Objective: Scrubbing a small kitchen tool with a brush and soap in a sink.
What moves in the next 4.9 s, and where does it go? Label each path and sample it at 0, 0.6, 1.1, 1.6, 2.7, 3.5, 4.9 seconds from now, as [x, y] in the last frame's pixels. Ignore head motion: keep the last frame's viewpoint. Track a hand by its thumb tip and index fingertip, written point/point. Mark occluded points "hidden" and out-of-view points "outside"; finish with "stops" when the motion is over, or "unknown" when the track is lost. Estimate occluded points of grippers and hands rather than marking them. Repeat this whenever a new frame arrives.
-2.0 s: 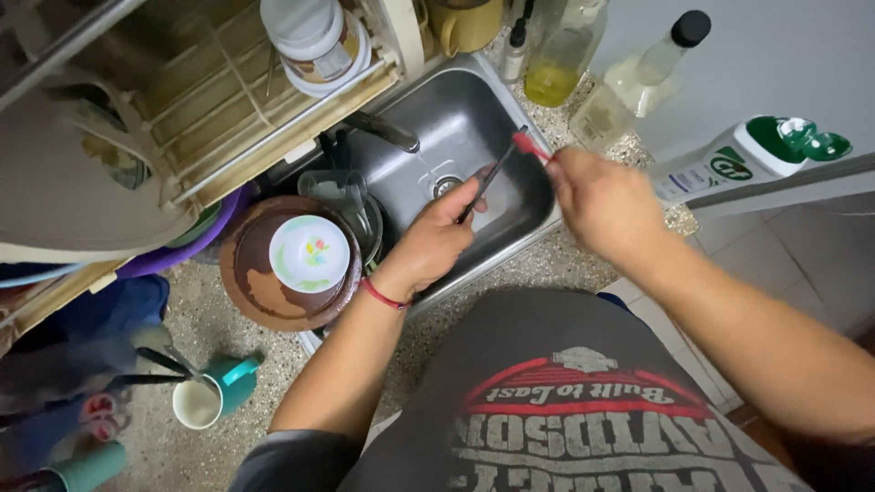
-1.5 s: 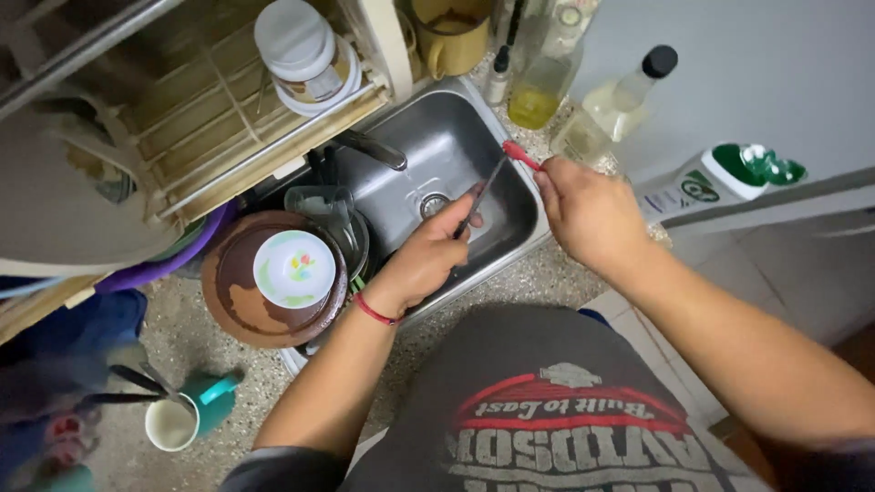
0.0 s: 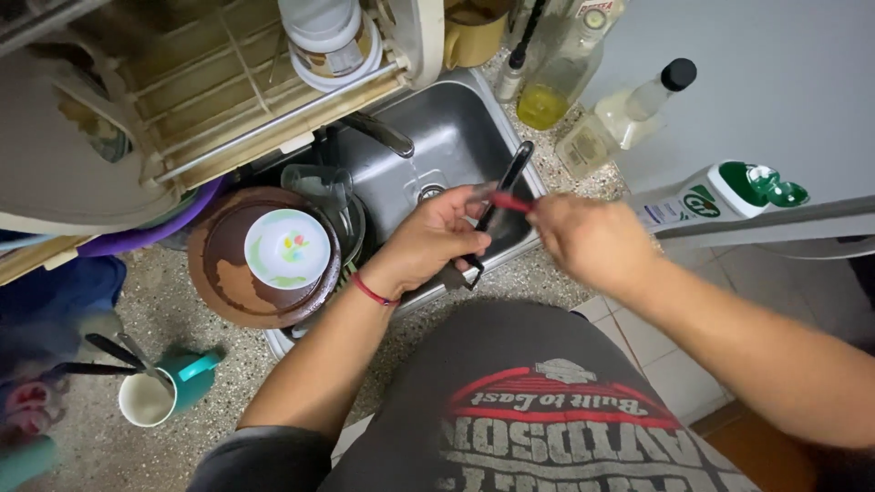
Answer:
black-handled peeler: [494, 208] [492, 204] [482, 199] [476, 206] [484, 192] [413, 197] [420, 205]
red toothbrush: [528, 208] [531, 199] [520, 203] [530, 187] [508, 211] [572, 227] [573, 245]
left hand: [487, 242]/[494, 189] [486, 237]/[498, 190] [473, 234]/[486, 195] [471, 232]/[483, 204] [474, 214]/[477, 202] [420, 190]/[419, 186] [424, 198]/[427, 176]
right hand: [542, 212]/[548, 208] [540, 205]/[552, 202] [532, 210]/[533, 205] [541, 194]/[546, 193] [522, 216]/[526, 219] [576, 232]/[568, 243] [576, 254]/[571, 260]

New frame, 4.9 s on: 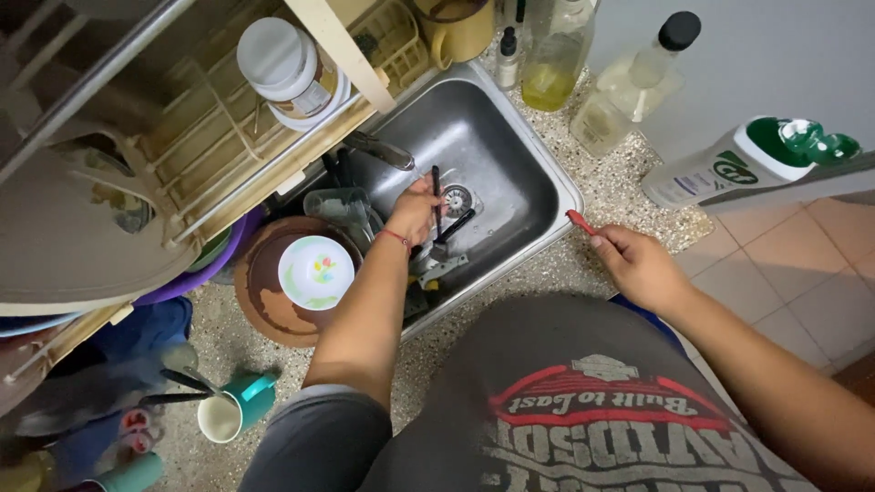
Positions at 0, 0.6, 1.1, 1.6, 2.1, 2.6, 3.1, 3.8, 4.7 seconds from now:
black-handled peeler: [437, 209] [430, 226] [431, 236] [430, 217] [436, 224] [445, 228] [449, 227] [457, 229] [465, 221]
red toothbrush: [592, 232] hidden hidden hidden [538, 243] [500, 184] [517, 190] [502, 184] [502, 209]
left hand: [440, 202]/[440, 180] [435, 195]/[438, 196] [436, 203]/[436, 199] [439, 198]/[436, 187] [446, 230]/[454, 200] [443, 230]/[468, 195] [455, 241]/[470, 183] [453, 252]/[468, 175] [464, 247]/[480, 171]
right hand: [596, 242]/[592, 248] [804, 342]/[809, 282] unknown

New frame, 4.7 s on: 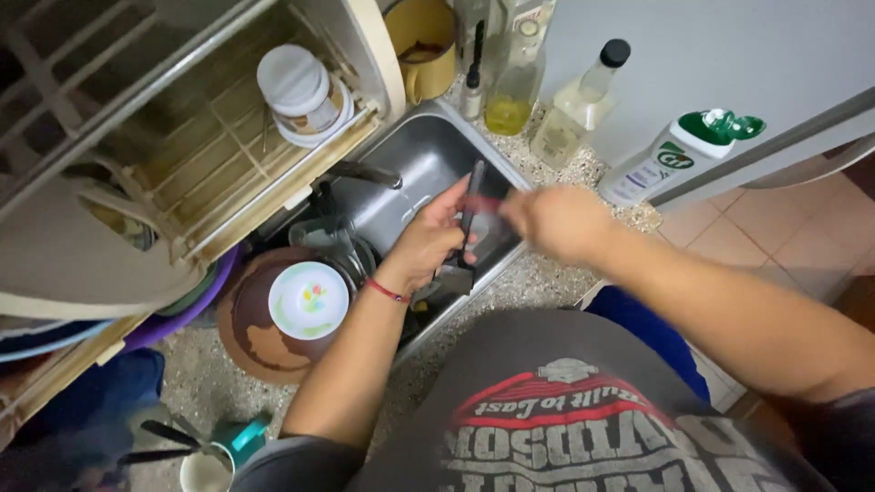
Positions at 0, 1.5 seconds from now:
red toothbrush: [499, 206] [478, 225]
left hand: [468, 245]/[475, 175] [453, 236]/[460, 212]
right hand: [506, 216]/[515, 217] [491, 235]/[484, 222]

